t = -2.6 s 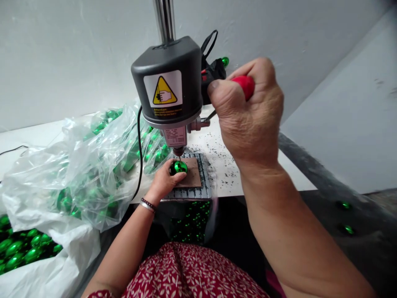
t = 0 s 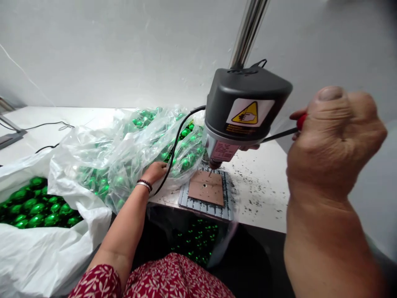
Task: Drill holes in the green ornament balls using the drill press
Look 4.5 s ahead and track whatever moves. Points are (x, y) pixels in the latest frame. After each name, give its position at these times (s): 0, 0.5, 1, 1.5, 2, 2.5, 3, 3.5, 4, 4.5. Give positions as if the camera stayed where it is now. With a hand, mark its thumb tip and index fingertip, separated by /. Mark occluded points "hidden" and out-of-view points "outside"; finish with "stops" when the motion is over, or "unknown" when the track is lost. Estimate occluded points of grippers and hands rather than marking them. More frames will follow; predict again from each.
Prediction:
shiny green ornament ball: hidden (162, 162) (191, 193) (191, 187) (197, 180) (203, 180) (201, 176) (202, 176) (206, 181) (206, 181)
drill press lever with red knob: (302, 122) (302, 123) (304, 123) (305, 125) (311, 125) (312, 126) (312, 129) (312, 129) (312, 132) (322, 156)
left hand: (167, 169)/(170, 171) (169, 169)/(166, 160) (195, 190)/(190, 177) (190, 181)/(191, 175) (201, 186)/(197, 170) (208, 187)/(205, 170) (206, 180)/(203, 172) (208, 182)/(202, 168) (211, 188)/(208, 174) (211, 189)/(209, 176)
right hand: (340, 82)/(303, 125) (344, 88)/(305, 125) (342, 85)/(308, 124) (336, 92)/(308, 124) (341, 92)/(309, 124) (344, 93)/(314, 125) (345, 95)/(319, 126) (343, 94)/(319, 125) (338, 102)/(314, 131) (299, 141)/(293, 152)

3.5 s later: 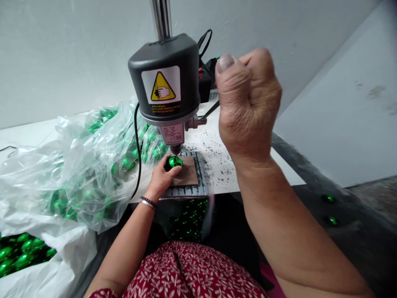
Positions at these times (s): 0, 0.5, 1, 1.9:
drill press lever with red knob: (223, 94) (224, 97) (239, 118) (226, 147)
left hand: (180, 167)/(173, 156) (184, 172)/(180, 160) stops
right hand: (230, 51)/(230, 88) (230, 60)/(227, 95) (219, 109)/(221, 121) (217, 143)/(213, 145)

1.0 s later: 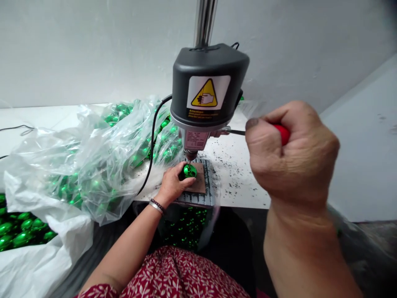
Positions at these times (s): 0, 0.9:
drill press lever with red knob: (278, 135) (254, 161)
right hand: (258, 122)/(254, 134) (245, 156)/(239, 157)

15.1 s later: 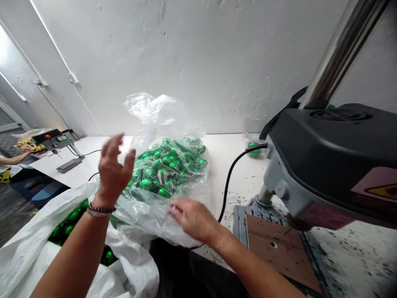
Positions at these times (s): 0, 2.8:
left hand: (136, 149)/(124, 132) (153, 195)/(155, 194)
right hand: (170, 207)/(172, 203) (168, 246)/(167, 214)

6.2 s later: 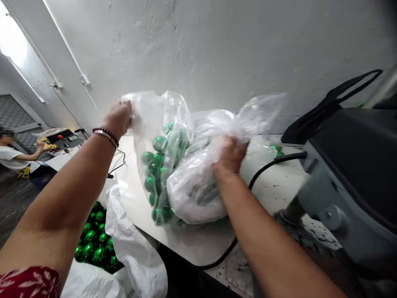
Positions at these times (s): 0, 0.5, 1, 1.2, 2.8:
clear plastic bag of green balls: (186, 166) (187, 193) (177, 184) (179, 187) (190, 192)
left hand: (130, 102)/(132, 99) (186, 157)/(184, 158) (155, 127)/(154, 123) (163, 132)/(162, 127) (162, 151)/(157, 149)

